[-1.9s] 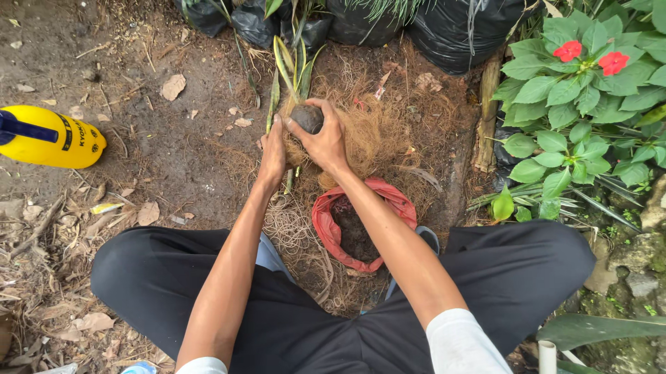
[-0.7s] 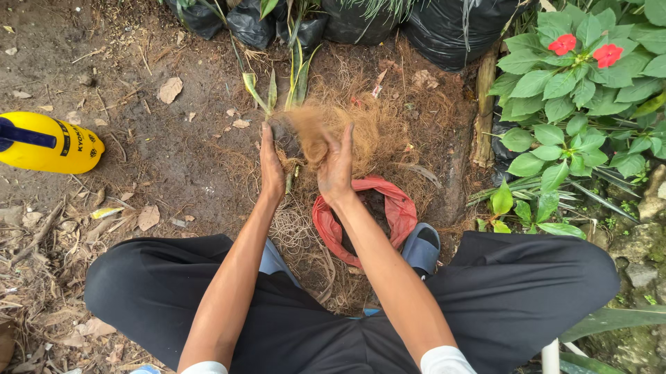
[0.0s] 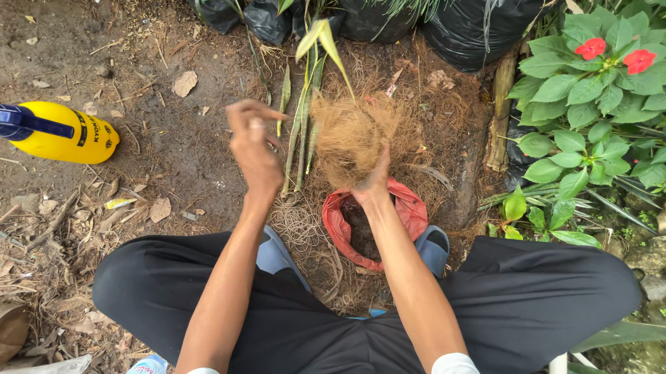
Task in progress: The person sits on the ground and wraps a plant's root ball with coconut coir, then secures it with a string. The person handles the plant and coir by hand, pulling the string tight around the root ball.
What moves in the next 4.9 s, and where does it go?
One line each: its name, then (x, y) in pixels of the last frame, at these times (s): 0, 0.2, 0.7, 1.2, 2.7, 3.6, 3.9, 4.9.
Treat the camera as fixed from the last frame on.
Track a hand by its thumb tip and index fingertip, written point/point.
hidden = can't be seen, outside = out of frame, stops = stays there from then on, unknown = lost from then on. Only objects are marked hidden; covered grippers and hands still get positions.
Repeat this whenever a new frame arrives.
snake plant with root ball: (351, 140) (343, 147) (333, 151) (352, 155) (341, 159) (327, 160) (337, 158) (321, 160)
left hand: (248, 116)/(262, 106) (272, 118)/(284, 114) (328, 138)/(315, 130) (284, 127)/(294, 120) (322, 146)/(324, 121) (309, 150)/(307, 142) (311, 149)/(305, 136) (292, 133)/(297, 122)
right hand: (387, 140)/(358, 133) (379, 145)/(347, 135) (366, 148)/(364, 138) (379, 156)/(347, 149) (361, 135)/(356, 120) (342, 155)/(338, 136) (367, 143)/(343, 139) (349, 144)/(340, 136)

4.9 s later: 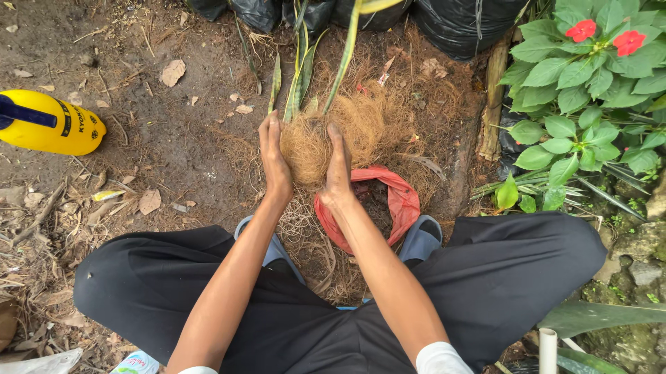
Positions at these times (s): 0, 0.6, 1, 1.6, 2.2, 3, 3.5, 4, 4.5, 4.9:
snake plant with root ball: (306, 149) (293, 136) (298, 139) (295, 130) (285, 144) (290, 142) (292, 146) (295, 151) stops
clump of brown coconut coir: (363, 123) (363, 123) (363, 123) (363, 123) (363, 123) (357, 128) (365, 112) (347, 134) (322, 129) (282, 164)
left hand: (275, 121)/(281, 110) (266, 121)/(278, 119) (255, 119)/(256, 110) (276, 120)/(279, 117) (259, 119)/(276, 113) (269, 120)/(280, 116) (270, 124)/(278, 123) (273, 128)/(286, 125) (270, 128)/(289, 125) (254, 142)/(282, 127)
right hand: (334, 132)/(326, 125) (309, 132)/(314, 110) (336, 122)/(304, 117) (299, 126)/(305, 106) (333, 121)/(334, 114) (368, 134)/(369, 131) (392, 102)/(381, 92) (373, 126)/(380, 87) (359, 106)/(365, 54) (295, 140)/(294, 120)

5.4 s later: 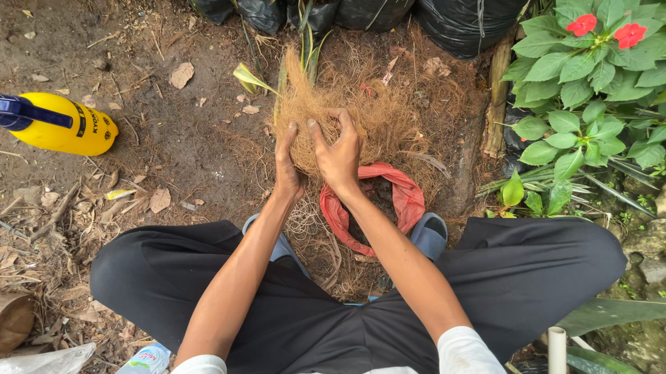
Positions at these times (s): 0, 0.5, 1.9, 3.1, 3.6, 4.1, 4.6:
snake plant with root ball: (311, 140) (314, 138) (333, 143) (331, 143) (314, 148) (319, 150) (304, 138)
clump of brown coconut coir: (312, 118) (321, 124) (335, 136) hidden hidden hidden hidden
left hand: (292, 133)/(291, 120) (285, 129)/(291, 120) (274, 118)/(288, 117) (297, 119)/(296, 114) (313, 128)/(300, 117) (299, 122)/(315, 116) (272, 118)/(272, 105)
right hand: (310, 122)/(322, 114) (345, 113)/(352, 107) (356, 131)/(329, 121) (366, 128)/(342, 118) (329, 123)/(345, 112) (344, 120)/(339, 113) (333, 132)/(345, 106)

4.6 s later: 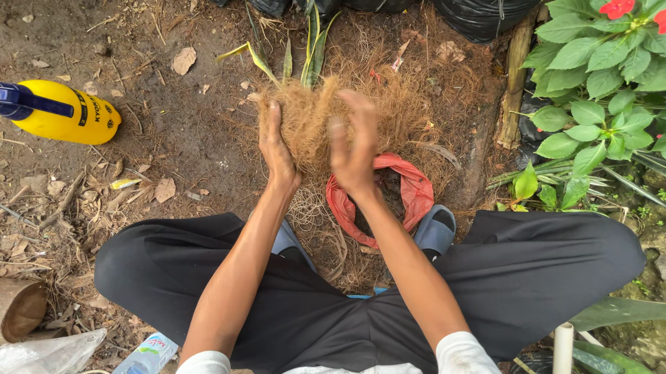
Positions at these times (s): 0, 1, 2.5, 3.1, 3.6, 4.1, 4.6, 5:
snake plant with root ball: (306, 130) (324, 126) (331, 127) (308, 132) (329, 140) (330, 134) (322, 133) (323, 130)
left hand: (273, 109)/(273, 95) (293, 117)/(296, 105) (284, 115)/(297, 105) (275, 115)/(302, 102) (296, 119)/(328, 117) (299, 115)/(328, 114) (302, 117)/(313, 108) (303, 122)/(288, 111)
right hand: (336, 124)/(348, 96) (353, 118)/(357, 101) (355, 108)/(340, 102) (311, 154)/(324, 120) (329, 163)/(329, 118) (337, 159)/(334, 115) (349, 109)/(349, 97) (358, 115)/(368, 89)

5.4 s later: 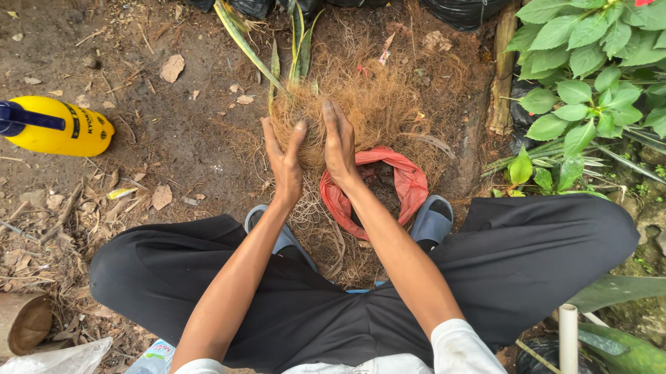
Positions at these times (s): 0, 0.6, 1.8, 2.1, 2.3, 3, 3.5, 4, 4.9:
snake plant with root ball: (307, 129) (313, 132) (291, 133) (298, 134) (298, 132) (292, 132) (299, 132) (305, 139) (307, 132)
left hand: (296, 128)/(280, 108) (281, 126)/(299, 116) (269, 123)/(284, 110) (272, 128)/(287, 117) (275, 125)/(294, 114) (272, 125)/(291, 113) (271, 126)/(287, 112) (277, 125)/(284, 107) (283, 126)/(287, 117)
right hand: (329, 108)/(329, 93) (349, 113)/(341, 105) (330, 147)/(334, 129) (340, 124)/(337, 110) (336, 124)/(336, 108) (316, 137)/(318, 130) (352, 118)/(358, 104) (319, 118)/(321, 103) (299, 138)/(315, 101)

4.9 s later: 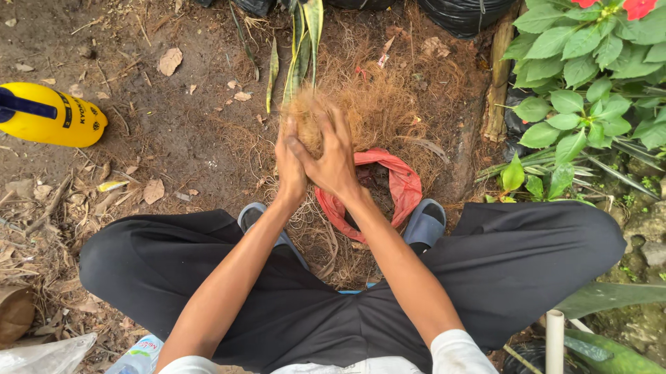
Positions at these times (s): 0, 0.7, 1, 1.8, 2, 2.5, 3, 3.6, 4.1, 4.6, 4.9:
snake plant with root ball: (309, 129) (301, 134) (292, 122) (297, 140) (299, 136) (300, 145) (297, 132) (303, 136) (297, 131) (302, 142) (310, 138)
left hand: (286, 122)/(290, 113) (261, 121)/(284, 104) (267, 115)/(262, 98) (277, 127)/(293, 116) (293, 125)/(278, 111) (263, 123)/(288, 106) (278, 118)/(290, 105) (261, 116)/(290, 105) (286, 123)/(270, 112) (268, 118)/(295, 112) (292, 123)/(300, 108)
right hand: (301, 134)/(318, 98) (309, 117)/(340, 83) (285, 131)/(305, 98) (308, 122)/(317, 94) (323, 113)/(321, 83) (333, 116)/(320, 100) (303, 135)/(322, 103) (329, 117)/(311, 102) (311, 118)/(320, 93) (335, 125)/(332, 110) (332, 115)/(333, 97)

